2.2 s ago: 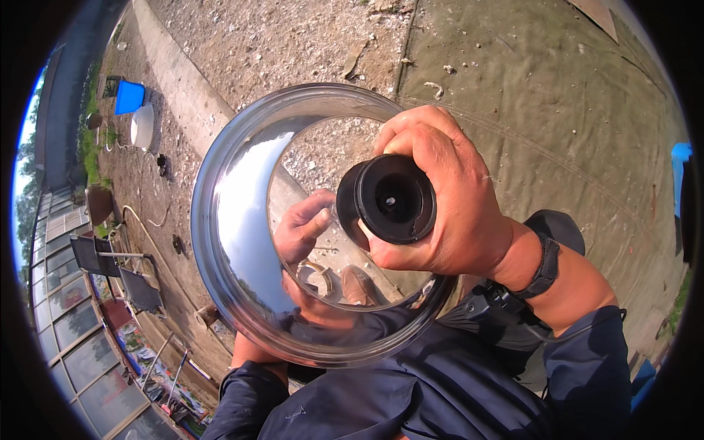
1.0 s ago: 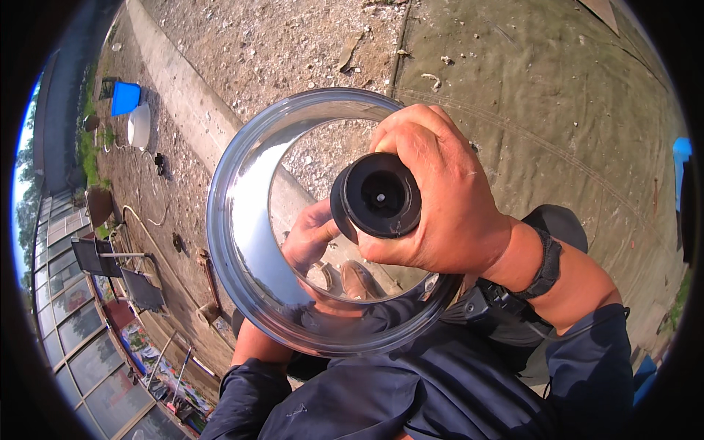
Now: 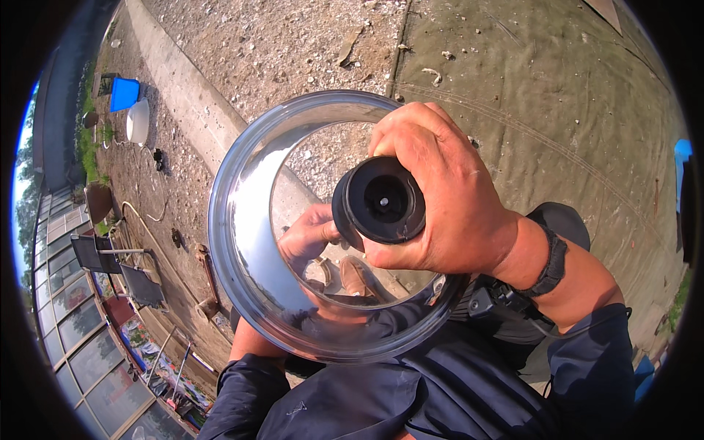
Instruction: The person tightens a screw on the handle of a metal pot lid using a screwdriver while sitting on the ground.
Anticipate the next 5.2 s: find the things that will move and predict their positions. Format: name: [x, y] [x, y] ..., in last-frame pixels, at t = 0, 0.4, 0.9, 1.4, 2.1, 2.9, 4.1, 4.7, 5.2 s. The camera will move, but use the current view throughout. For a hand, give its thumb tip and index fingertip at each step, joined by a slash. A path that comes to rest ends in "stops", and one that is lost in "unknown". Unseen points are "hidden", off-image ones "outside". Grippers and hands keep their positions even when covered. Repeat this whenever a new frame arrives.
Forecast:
steel and glass pot lid with black knob: [345, 220] [356, 206] [352, 204] [354, 203] [474, 78] [484, 67] [472, 76] [472, 75] [458, 84]
screwdriver with amber handle: hidden [347, 224] [351, 229] [346, 229] [370, 182] [358, 169] [356, 166] [366, 167] [353, 170]
left hand: [354, 233]/[369, 211] [345, 237]/[351, 212] [340, 248]/[355, 215] [331, 238]/[352, 209] [354, 233]/[363, 188] [333, 228]/[325, 186] [306, 215]/[329, 179] [344, 236]/[333, 185] [332, 224]/[317, 180]
right hand: [374, 222]/[383, 168] [371, 210]/[399, 137] [369, 208]/[398, 135] [380, 193]/[396, 143] [493, 53]/[450, 55] [508, 41]/[451, 49] [491, 50]/[440, 60] [483, 49]/[440, 61] [473, 56]/[438, 65]

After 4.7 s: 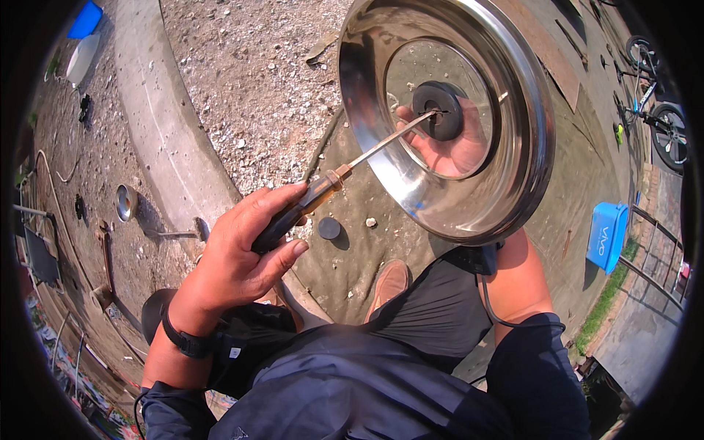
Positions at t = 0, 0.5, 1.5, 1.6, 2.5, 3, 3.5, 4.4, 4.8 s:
steel and glass pot lid with black knob: [445, 115] [434, 120] [426, 121] [431, 121] [400, 143] [339, 191] [333, 258] [343, 249] [335, 257]
screwdriver with amber handle: [339, 175] [328, 175] [323, 176] [327, 180] [301, 188] [289, 221] [280, 247] [284, 249] [276, 226]
left hand: [298, 244]/[300, 186] [287, 228]/[289, 176] [288, 211]/[299, 182] [291, 221]/[290, 178] [268, 217]/[277, 184] [272, 250]/[271, 224] [300, 252]/[302, 239] [292, 271]/[294, 244] [281, 241]/[286, 213]
right hand: [466, 98]/[421, 93] [460, 101]/[422, 98] [450, 105]/[410, 92] [454, 106]/[414, 92] [436, 109]/[410, 108] [426, 139]/[406, 121] [372, 271]/[410, 195] [372, 254]/[398, 198] [360, 280]/[390, 211]

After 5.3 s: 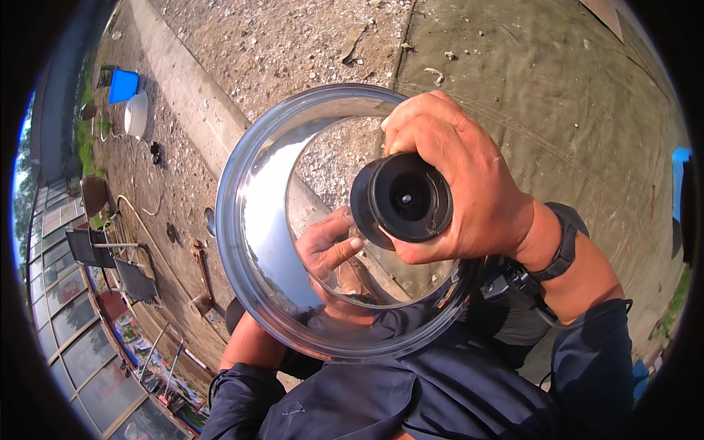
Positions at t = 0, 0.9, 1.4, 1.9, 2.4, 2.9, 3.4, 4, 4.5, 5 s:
steel and glass pot lid with black knob: [353, 228] [358, 214] [365, 223] [375, 238] [369, 244] [368, 243] [370, 240] [453, 93] [459, 90] [447, 91]
screwdriver with amber handle: [349, 218] [341, 212] hidden hidden hidden hidden hidden [392, 217] [380, 210] [370, 213]
left hand: [365, 252]/[372, 220] [344, 211]/[349, 193] [370, 219]/[378, 202] [381, 263]/[392, 244] [378, 275]/[389, 256] [379, 277]/[388, 256] [380, 279]/[389, 256] [394, 243]/[384, 233] [384, 234]/[371, 231] [366, 232]/[358, 225]

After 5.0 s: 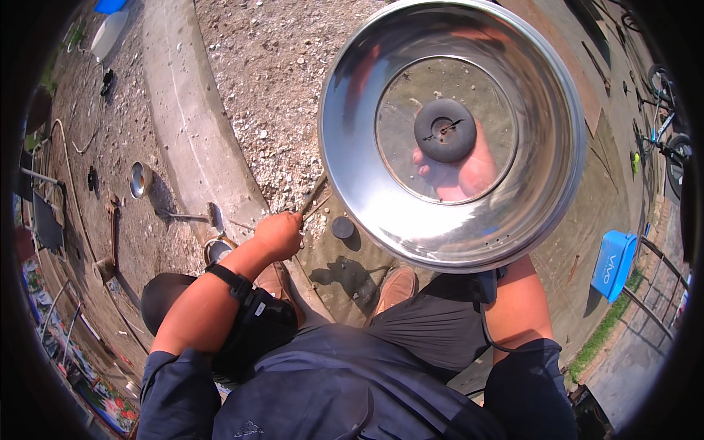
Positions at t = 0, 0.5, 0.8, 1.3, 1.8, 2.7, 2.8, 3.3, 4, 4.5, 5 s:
steel and glass pot lid with black knob: [449, 134] [407, 142] [340, 168] [327, 156] [336, 123] [325, 127] [325, 127] [317, 132] [319, 169] [339, 162] [341, 158]
screwdriver with amber handle: [305, 217] hidden hidden hidden [280, 243] stops
left hand: [299, 235]/[292, 226] [375, 200]/[360, 139] [369, 197]/[369, 151] [322, 171]/[353, 148] [316, 176]/[311, 137] [300, 173]/[295, 128] [299, 173]/[295, 128] [290, 161]/[290, 118] [273, 153]/[282, 137] [294, 154]/[273, 124] [339, 193]/[336, 163]
right hand: [462, 114]/[429, 115] [426, 128]/[403, 130] [386, 154]/[372, 151] [391, 143]/[379, 160] [385, 141]/[386, 145] [389, 149]/[386, 147] [390, 149]/[387, 148] [373, 164]/[380, 151] [395, 194]/[364, 167] [387, 174]/[372, 159] [360, 171]/[360, 154]

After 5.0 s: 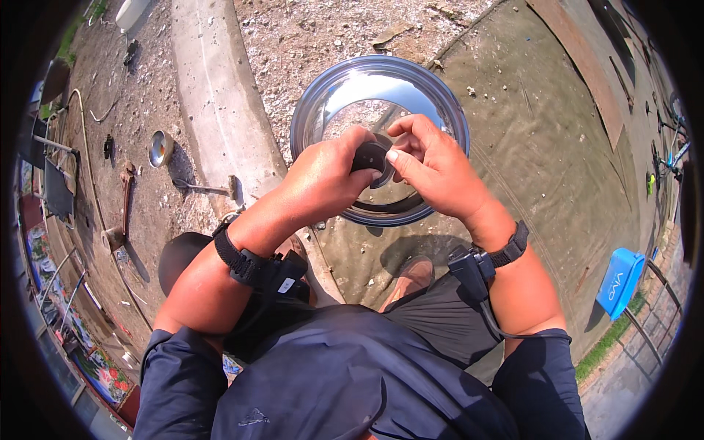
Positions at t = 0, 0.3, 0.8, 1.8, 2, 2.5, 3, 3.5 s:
steel and glass pot lid with black knob: [380, 137] [389, 136] [397, 134] [442, 156] [442, 156] [420, 159] [422, 149] [399, 153]
left hand: [374, 172]/[374, 142] [354, 134]/[355, 122] [344, 146]/[359, 124] [355, 145]/[372, 111] [372, 159]/[371, 113] [374, 160]/[367, 124] [384, 153]/[381, 121] [364, 161]/[343, 131]
right hand: [399, 152]/[399, 135] [462, 110]/[457, 97] [460, 120]/[442, 115] [411, 117]/[369, 135] [402, 123]/[384, 137] [400, 145]/[356, 125] [413, 147]/[375, 106] [429, 157]/[383, 131]

